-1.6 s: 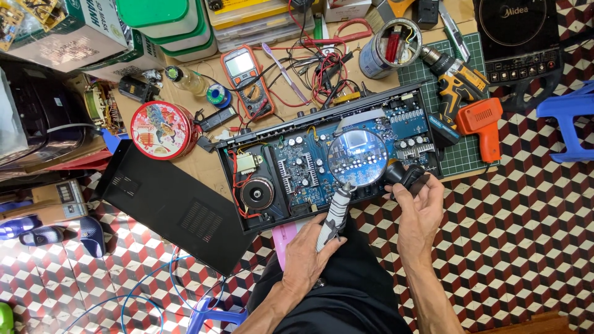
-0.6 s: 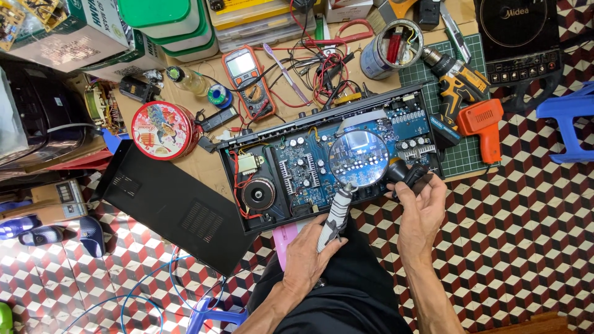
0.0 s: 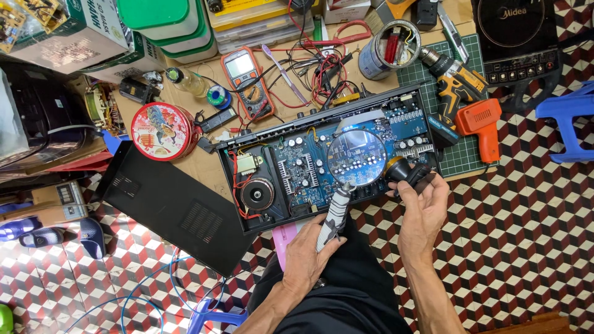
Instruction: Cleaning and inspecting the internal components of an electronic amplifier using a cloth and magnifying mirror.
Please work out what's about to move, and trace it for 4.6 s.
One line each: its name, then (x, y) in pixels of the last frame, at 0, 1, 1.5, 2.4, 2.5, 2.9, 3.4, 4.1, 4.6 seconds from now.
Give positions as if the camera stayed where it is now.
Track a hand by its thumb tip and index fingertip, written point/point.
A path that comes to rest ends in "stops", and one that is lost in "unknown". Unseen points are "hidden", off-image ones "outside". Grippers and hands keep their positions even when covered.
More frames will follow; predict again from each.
black headlamp with orange rim: (408, 173) (411, 178) (411, 180) (416, 183) (416, 184) (417, 184) (418, 185) (470, 203) (508, 206)
left hand: (344, 240)/(328, 228) (345, 241)/(329, 219) (345, 242)/(329, 229) (346, 244)/(332, 223) (347, 244)/(332, 222) (348, 244)/(333, 222) (347, 244)/(333, 225) (341, 248)/(322, 245) (356, 244)/(337, 244)
right hand: (404, 184)/(420, 169) (407, 188)/(424, 174) (407, 190)/(423, 176) (411, 193)/(428, 180) (411, 193)/(428, 180) (412, 194)/(429, 181) (413, 195)/(429, 182) (463, 207)/(486, 200) (496, 213)/(526, 201)

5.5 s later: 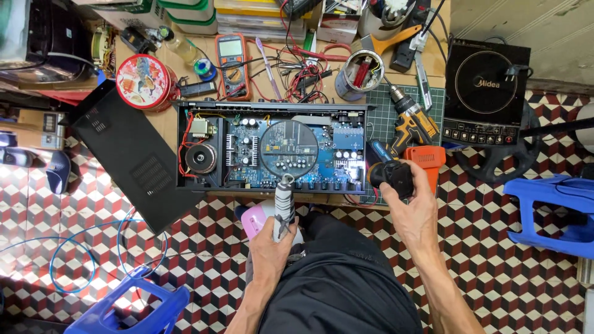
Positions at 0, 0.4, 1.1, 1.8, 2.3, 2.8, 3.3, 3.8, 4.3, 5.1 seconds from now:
gooseneck magnifier with pink and white base: (283, 205) (284, 202) (295, 195) (298, 201) (256, 209) (253, 225) (270, 218) (310, 210) stops
black headlamp with orange rim: (392, 177) (388, 180) (387, 189) (379, 191) (380, 183) (359, 160) (351, 158) (358, 161) (358, 163) (364, 158)
left hand: (296, 223)/(283, 229) (299, 221)/(291, 220) (305, 213)/(293, 220) (307, 216)/(295, 222) (280, 224)/(269, 227) (276, 235)/(265, 233) (287, 234)/(280, 241) (322, 231)/(306, 228) (322, 229)/(307, 229) (323, 230)/(311, 226)
right hand: (384, 186)/(401, 163) (380, 190)/(394, 167) (376, 200)/(396, 172) (372, 204)/(387, 176) (372, 197)/(387, 170) (352, 174)/(365, 142) (343, 173)/(357, 141) (351, 172)/(366, 151) (349, 175)/(363, 156) (361, 168)/(372, 152)

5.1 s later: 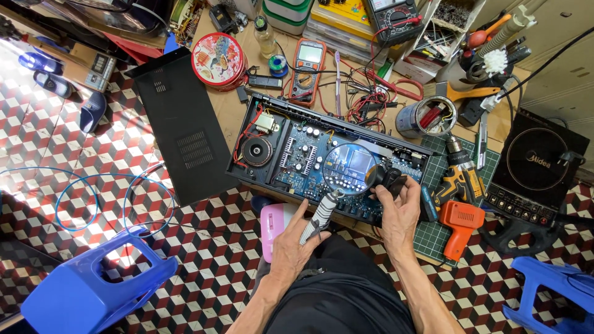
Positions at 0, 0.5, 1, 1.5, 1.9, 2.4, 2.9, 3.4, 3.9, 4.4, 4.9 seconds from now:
gooseneck magnifier with pink and white base: (321, 214) (323, 212) (323, 211) (324, 209) (325, 208) (324, 207) (324, 207) (324, 207) (303, 212) (257, 206) (263, 204)
black headlamp with orange rim: (386, 178) (384, 176) (393, 179) (393, 178) (396, 176) (400, 171) (395, 172) (393, 171) (373, 176) (365, 176) (374, 176)
left hand: (327, 235)/(316, 228) (329, 233)/(317, 219) (328, 231)/(317, 218) (328, 229)/(318, 216) (330, 230)/(317, 221) (330, 229)/(312, 220) (330, 229)/(313, 217) (329, 228)/(312, 216) (315, 227)/(297, 205) (274, 219)/(267, 222) (278, 218)/(267, 222)
right hand: (381, 188)/(395, 176) (379, 185)/(394, 172) (390, 186)/(403, 174) (391, 187)/(405, 173) (392, 185)/(406, 171) (397, 181)/(411, 168) (392, 183)/(404, 170) (389, 182)/(402, 168) (372, 185)/(382, 171) (364, 185)/(376, 170) (369, 187)/(385, 173)

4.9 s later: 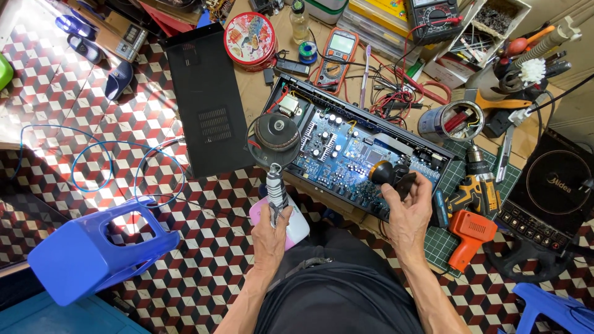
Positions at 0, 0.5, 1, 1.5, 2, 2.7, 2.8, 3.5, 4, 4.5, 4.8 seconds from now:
gooseneck magnifier with pink and white base: (276, 194) (275, 187) (275, 187) (276, 186) (283, 191) (284, 189) (285, 189) (299, 190) (308, 190) stops
black headlamp with orange rim: (392, 176) (372, 183) (370, 185) (412, 191) (427, 190) (421, 188) (413, 187) (385, 203) (383, 184) (389, 184) (376, 191)
left hand: (289, 210)/(278, 212) (290, 203)/(281, 206) (290, 202)/(281, 205) (291, 201)/(282, 203) (296, 207)/(287, 211) (297, 206)/(288, 211) (299, 207)/(289, 210) (308, 203)/(296, 206) (315, 204)/(302, 206) (319, 208)/(306, 210) (320, 204)/(306, 207)
right hand: (385, 187)/(404, 174) (369, 192)/(383, 175) (366, 197)/(379, 178) (408, 200)/(423, 185) (424, 200)/(444, 185) (417, 200)/(438, 185) (411, 200)/(433, 185) (373, 213)/(399, 193) (372, 194)/(395, 173) (380, 192)/(403, 172) (369, 201)/(386, 177)

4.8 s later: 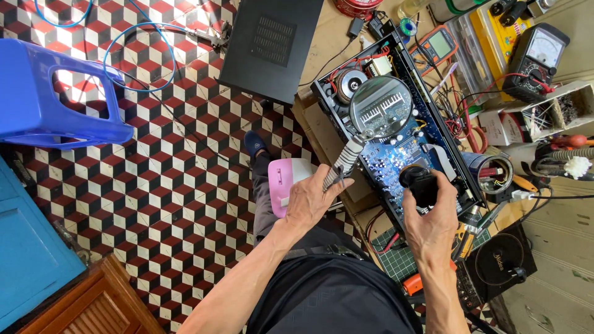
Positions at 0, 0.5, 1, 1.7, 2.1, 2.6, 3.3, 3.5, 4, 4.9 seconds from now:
gooseneck magnifier with pink and white base: (343, 164) (344, 165) (354, 160) (367, 132) (380, 121) (436, 111) (482, 95) (486, 98) (473, 103) (477, 102)
black headlamp with orange rim: (420, 184) (434, 190) (441, 188) (446, 190) (482, 191) (515, 157) (533, 143) (532, 134) (533, 120) (537, 109)
left hand: (348, 183)/(328, 182) (344, 186)/(328, 181) (353, 182)/(336, 179) (366, 153)/(352, 151) (381, 146)/(359, 147) (447, 141)/(413, 151) (495, 126)/(464, 139) (500, 129)/(469, 142) (492, 133)/(460, 141) (494, 132)/(461, 146)
right hand: (408, 192)/(436, 172) (419, 197)/(453, 178) (428, 191)/(461, 178) (431, 191)/(465, 187) (476, 194)/(500, 190) (515, 165)/(532, 152) (536, 151)/(542, 134) (534, 144)/(539, 127) (534, 129)/(539, 110) (531, 119)/(542, 97)

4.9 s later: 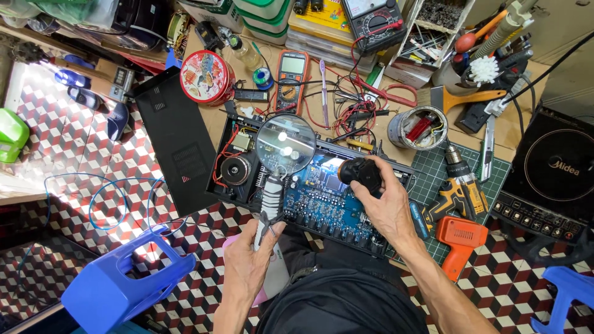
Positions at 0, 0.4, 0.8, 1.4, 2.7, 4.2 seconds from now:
gooseneck magnifier with pink and white base: (270, 202) (272, 202) (271, 202) (263, 207) (175, 307) (209, 297)
black headlamp with orange rim: (360, 173) (357, 174) (362, 175) (351, 187) (315, 251) (319, 8)
left hand: (280, 226)/(274, 236) (280, 225)/(273, 240) (280, 226)/(272, 237) (272, 231)/(260, 244) (181, 330)/outside (224, 304)/(226, 309)
right hand: (352, 186)/(365, 159) (350, 188)/(367, 159) (354, 188)/(371, 161) (343, 200)/(361, 171) (330, 260)/(319, 245) (318, 20)/outside

